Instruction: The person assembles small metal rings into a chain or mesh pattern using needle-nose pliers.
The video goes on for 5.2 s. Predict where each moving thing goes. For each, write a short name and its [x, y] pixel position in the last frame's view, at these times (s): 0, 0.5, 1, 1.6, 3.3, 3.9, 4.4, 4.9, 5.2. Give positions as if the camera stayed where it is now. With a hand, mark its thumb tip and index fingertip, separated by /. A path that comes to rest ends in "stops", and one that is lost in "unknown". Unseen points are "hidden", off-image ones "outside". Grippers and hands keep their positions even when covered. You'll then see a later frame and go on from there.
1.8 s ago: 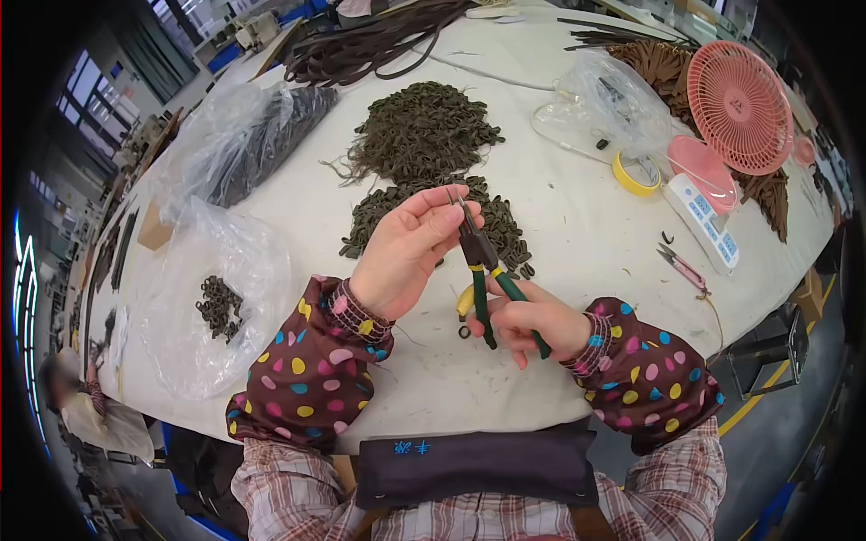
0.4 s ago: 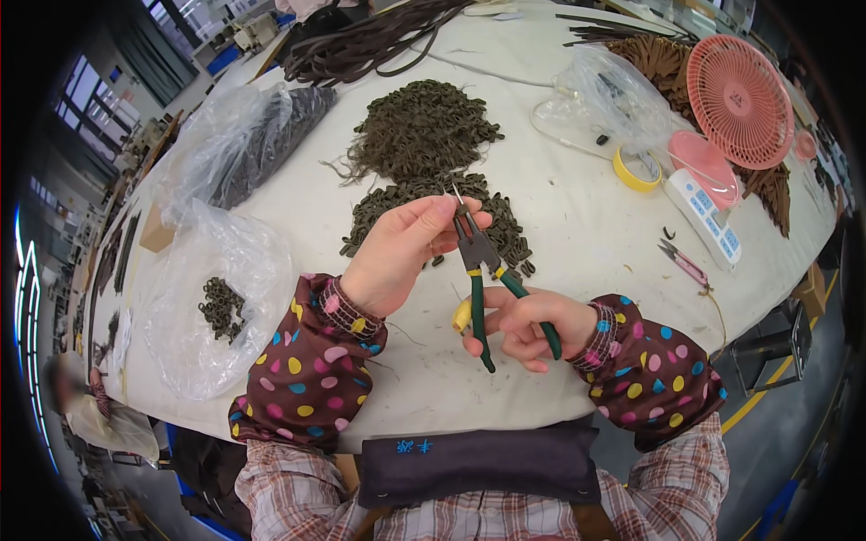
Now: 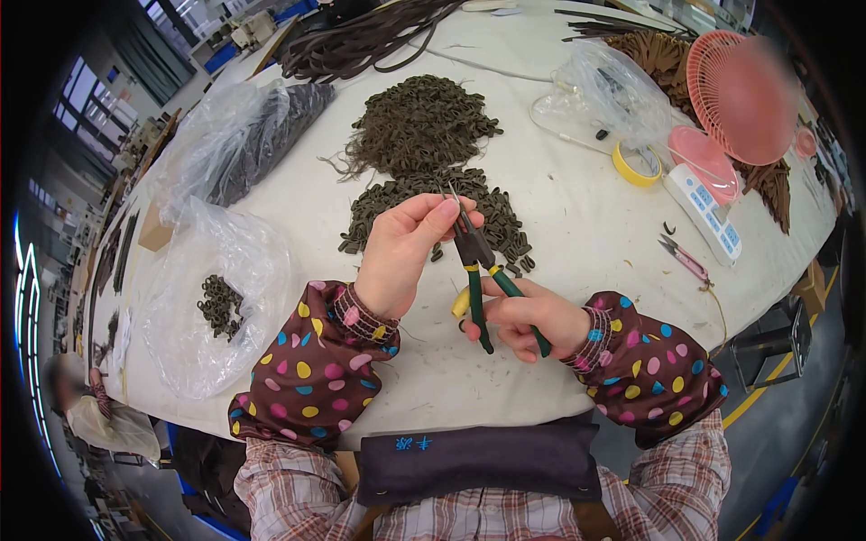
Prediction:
green-handled needle-nose pliers: [474, 249] [475, 248] [476, 251] [473, 249] [470, 246] [470, 242] [469, 251] [531, 187] [529, 187]
small dark olive ring: [456, 207] [459, 205] [458, 209] [455, 208] [452, 199] [453, 195] [449, 204] [444, 347] [444, 347]
left hand: [452, 201]/[469, 204] [452, 200]/[470, 202] [450, 207]/[479, 205] [451, 215]/[477, 213] [449, 200]/[478, 207] [448, 200]/[471, 201] [432, 185]/[457, 192] [453, 290]/[457, 281] [446, 232]/[443, 222]
right hand: [490, 315]/[470, 313] [493, 311]/[470, 314] [495, 312]/[467, 318] [494, 312]/[468, 316] [491, 309]/[468, 310] [490, 306]/[467, 304] [498, 326]/[467, 323] [534, 252]/[498, 253] [530, 244]/[497, 246]

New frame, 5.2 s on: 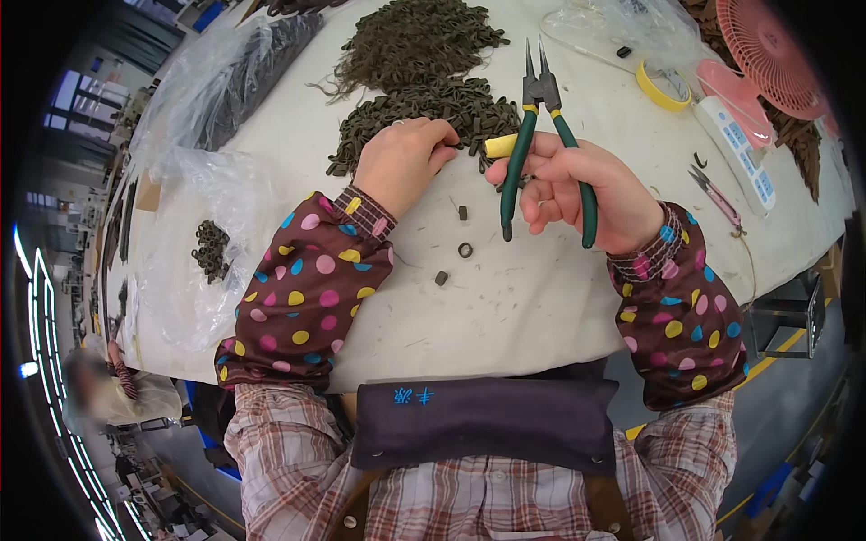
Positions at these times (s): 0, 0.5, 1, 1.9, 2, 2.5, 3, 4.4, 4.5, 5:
green-handled needle-nose pliers: [541, 92] [498, 147] [468, 192] [479, 173] [480, 174] [483, 161] [480, 145] [482, 150] stops
small dark olive ring: hidden [431, 118] [436, 121] [450, 123] [455, 128] [460, 107] [455, 95] [456, 102] stops
left hand: [449, 150]/[446, 138] [425, 115]/[439, 107] [417, 106]/[438, 97] [445, 123]/[459, 106] [451, 124]/[465, 107] [452, 104]/[457, 84] [438, 83]/[462, 74] [446, 105]/[484, 100] stops
right hand: [544, 157]/[505, 160] [524, 247]/[459, 207] [504, 278]/[448, 269] [504, 246]/[472, 247] [502, 245]/[471, 244] [501, 234]/[470, 232] [506, 226]/[476, 221] [503, 223]/[474, 220] [504, 226]/[472, 222] [501, 228]/[477, 228]

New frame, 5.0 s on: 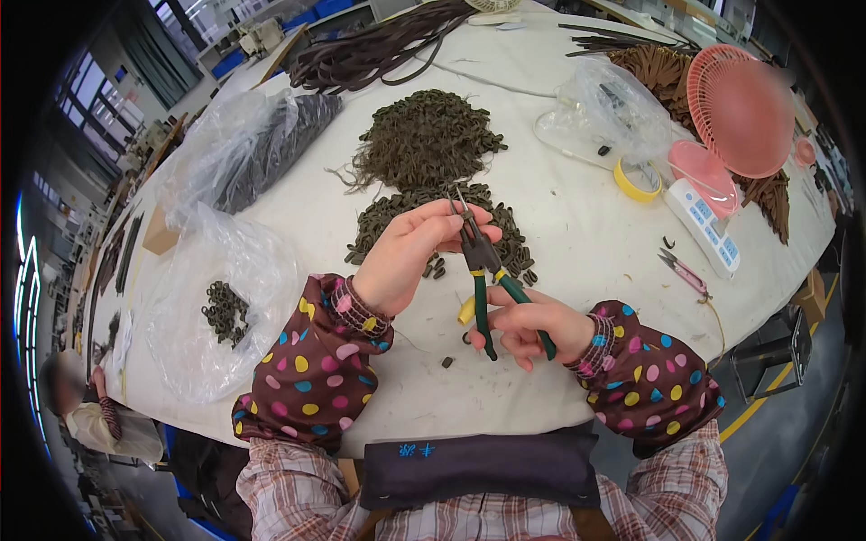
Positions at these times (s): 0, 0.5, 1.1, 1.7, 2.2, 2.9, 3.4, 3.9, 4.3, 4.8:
green-handled needle-nose pliers: [480, 256] [480, 253] [478, 254] [481, 253] [477, 260] [484, 256] [485, 256] [502, 240] [516, 217] [500, 237]
small dark olive ring: [464, 214] [467, 213] [462, 212] [467, 212] [461, 216] [466, 215] [465, 215] [455, 278] [448, 322] [448, 322]
left hand: [458, 214]/[483, 215] [460, 210]/[483, 214] [460, 206]/[482, 213] [463, 206]/[485, 212] [461, 213]/[476, 215] [458, 203]/[480, 212] [463, 204]/[485, 214] [441, 271]/[448, 260] [430, 269]/[442, 264] [439, 250]/[441, 244]
right hand: [498, 319]/[476, 319] [498, 317]/[472, 316] [495, 319]/[472, 315] [498, 317]/[472, 314] [494, 326]/[468, 324] [498, 320]/[469, 318] [501, 319]/[469, 318] [515, 317]/[472, 304] [522, 296]/[482, 278] [513, 313]/[475, 302]

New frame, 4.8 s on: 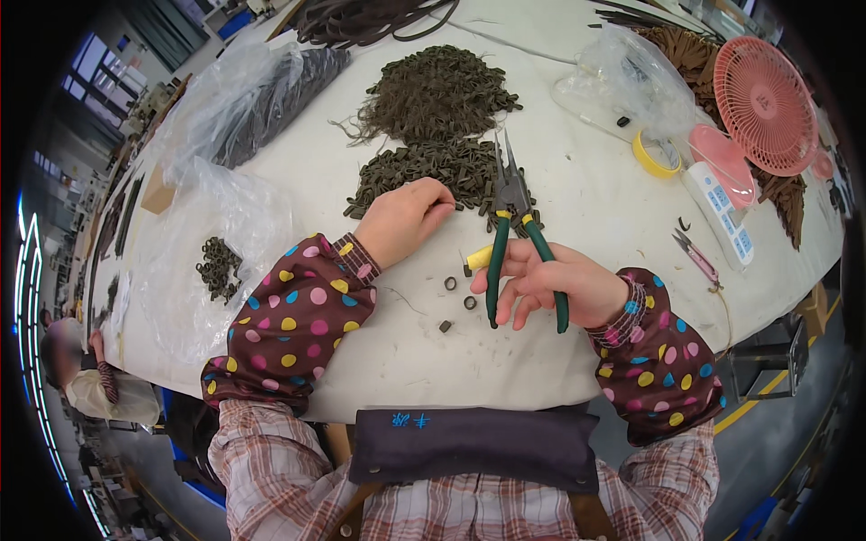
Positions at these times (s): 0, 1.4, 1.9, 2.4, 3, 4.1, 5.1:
green-handled needle-nose pliers: [511, 197] [484, 238] [482, 241] [486, 229] [487, 222] [493, 219] [489, 225]
left hand: [445, 208]/[448, 203] [452, 159]/[474, 152] [453, 168]/[471, 158] [467, 171]/[492, 165] [468, 167]/[488, 177] stops
right hand: [521, 279]/[480, 265] [506, 320]/[458, 309] [507, 327]/[452, 312] [506, 314]/[463, 301] [504, 293]/[473, 288] stops

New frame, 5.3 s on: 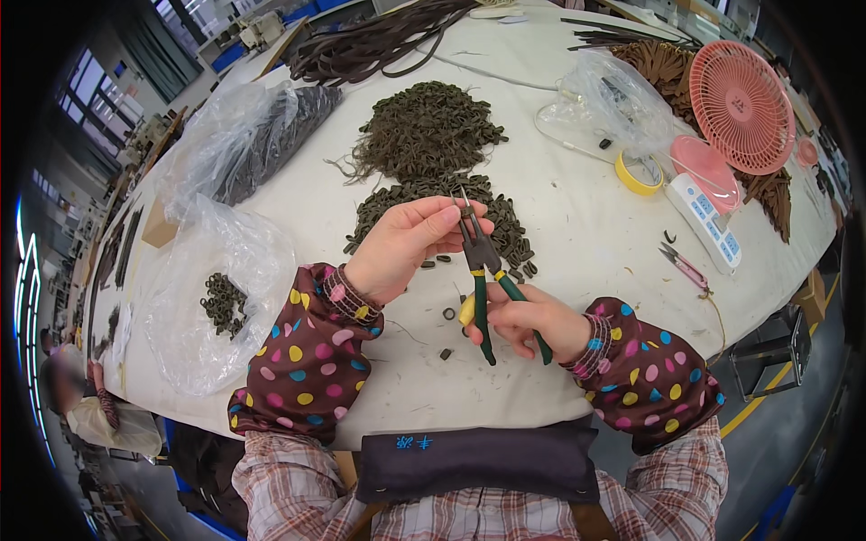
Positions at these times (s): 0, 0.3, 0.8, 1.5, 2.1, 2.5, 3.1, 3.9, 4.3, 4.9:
green-handled needle-nose pliers: [480, 254] [481, 253] [483, 253] [482, 254] [483, 252] [485, 252] [486, 252] [487, 255] [533, 196] [536, 193]
small dark olive ring: [465, 211] [466, 209] [465, 210] [464, 212] [466, 209] [466, 211] [458, 212] [426, 199] [474, 323] [474, 323]
left hand: [456, 205]/[479, 209] [456, 206]/[478, 207] [455, 203]/[477, 207] [457, 206]/[477, 206] [461, 207]/[479, 200] [459, 205]/[479, 202] [459, 200]/[483, 202] [434, 200]/[446, 198] [448, 275]/[457, 258] [445, 253]/[444, 244]
right hand: [496, 314]/[472, 317] [496, 311]/[472, 319] [498, 314]/[474, 324] [497, 313]/[473, 321] [497, 313]/[474, 318] [497, 312]/[473, 317] [503, 314]/[474, 320] [509, 321]/[472, 317] [535, 272]/[495, 256] [536, 269]/[494, 254]

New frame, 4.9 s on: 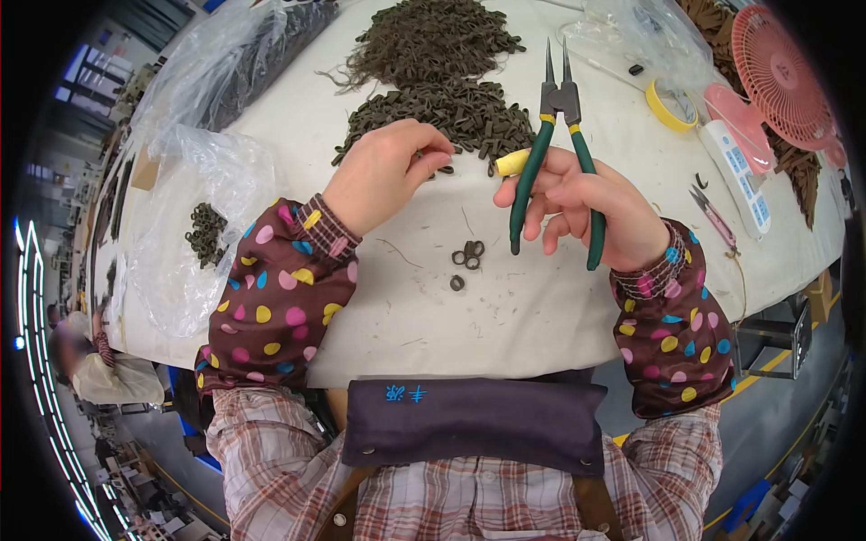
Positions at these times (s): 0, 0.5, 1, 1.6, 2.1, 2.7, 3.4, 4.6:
green-handled needle-nose pliers: [559, 101] [544, 118] [508, 161] [510, 154] [489, 183] [496, 172] [494, 159] [535, 120]
small dark olive ring: hidden hidden [437, 170] [468, 150] [465, 103] [481, 122] [480, 120] hidden
left hand: [447, 167]/[446, 157] [448, 177]/[442, 168] [445, 176]/[434, 168] [463, 154]/[466, 138] [447, 90]/[472, 90] [475, 113]/[499, 111] [470, 109]/[497, 116] [552, 87]/[556, 100]
right hand: [556, 189]/[505, 169] [545, 207]/[498, 186] [528, 265]/[468, 219] [528, 254]/[464, 209] [514, 274]/[454, 252] [515, 259]/[469, 242] [507, 233]/[486, 228] [537, 218]/[480, 181]

